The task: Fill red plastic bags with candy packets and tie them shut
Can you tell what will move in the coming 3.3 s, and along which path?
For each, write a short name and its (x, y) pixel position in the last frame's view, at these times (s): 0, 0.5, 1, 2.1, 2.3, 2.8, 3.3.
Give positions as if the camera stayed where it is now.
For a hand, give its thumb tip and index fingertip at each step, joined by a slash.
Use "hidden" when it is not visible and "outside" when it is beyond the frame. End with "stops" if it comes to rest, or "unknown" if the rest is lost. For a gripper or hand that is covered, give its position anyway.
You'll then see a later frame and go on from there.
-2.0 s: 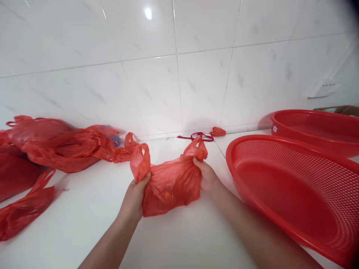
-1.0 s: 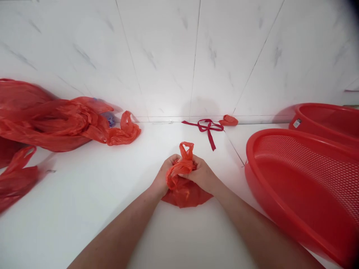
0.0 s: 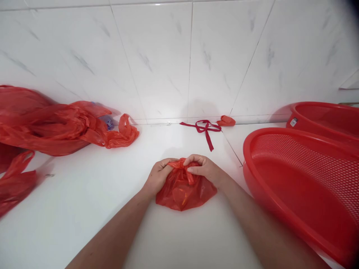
red plastic bag: (185, 187) (188, 190) (193, 185) (132, 180) (83, 184) (23, 198) (23, 198)
red plastic bag: (122, 134) (122, 134) (122, 134) (122, 134) (122, 134) (122, 134) (177, 145)
left hand: (177, 165)/(180, 168) (186, 175)/(183, 183) (184, 182)/(187, 184) (128, 192)/(128, 183) (73, 200)/(74, 189) (128, 158)/(122, 145) (177, 181)/(181, 179)
right hand: (189, 169)/(186, 165) (193, 165)/(185, 161) (200, 155)/(200, 151) (207, 152)/(206, 153) (204, 156)/(204, 157) (185, 163)/(184, 158) (182, 153)/(192, 139)

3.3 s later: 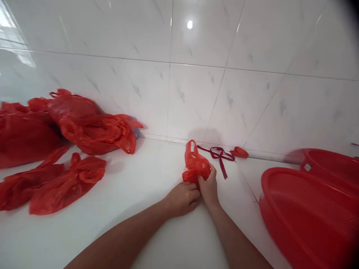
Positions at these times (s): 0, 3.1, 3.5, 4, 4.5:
red plastic bag: (196, 166) (195, 190) (202, 199) (197, 198) (206, 197)
left hand: (195, 201)/(198, 200) (173, 249)/(166, 247) (158, 215)/(158, 215) (136, 195)/(137, 203) (141, 175)/(140, 181)
right hand: (202, 175)/(211, 163) (246, 237)/(243, 240) (293, 257)/(273, 250) (274, 224)/(278, 234) (284, 224)/(286, 223)

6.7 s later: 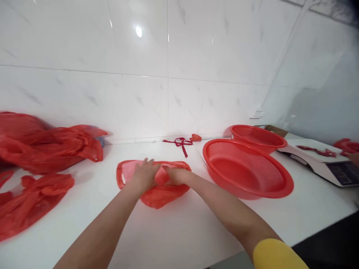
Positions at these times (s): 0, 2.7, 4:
red plastic bag: (157, 185) (161, 170) (157, 170)
red plastic colander basket: (258, 138) hidden (222, 170)
left hand: (156, 180)/(163, 167) (148, 184)/(149, 182) (142, 178)/(143, 177)

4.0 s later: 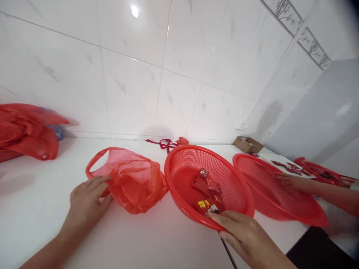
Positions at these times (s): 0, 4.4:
red plastic colander basket: (209, 185) (216, 201)
left hand: (109, 190)/(110, 189) (110, 202)/(105, 179)

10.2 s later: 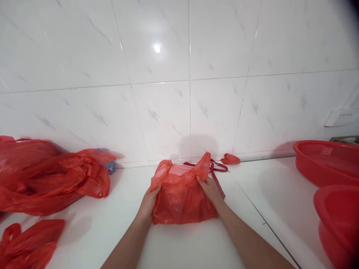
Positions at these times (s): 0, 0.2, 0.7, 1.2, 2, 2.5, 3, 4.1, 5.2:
left hand: (163, 184)/(165, 181) (161, 183)/(165, 181) (160, 185)/(166, 181) (165, 180)/(170, 180) (160, 173)/(168, 175) (166, 175)/(171, 176) unknown
right hand: (197, 177)/(197, 182) (196, 177)/(195, 182) (196, 179)/(195, 178) (194, 174)/(191, 174) (185, 168)/(187, 169) unknown

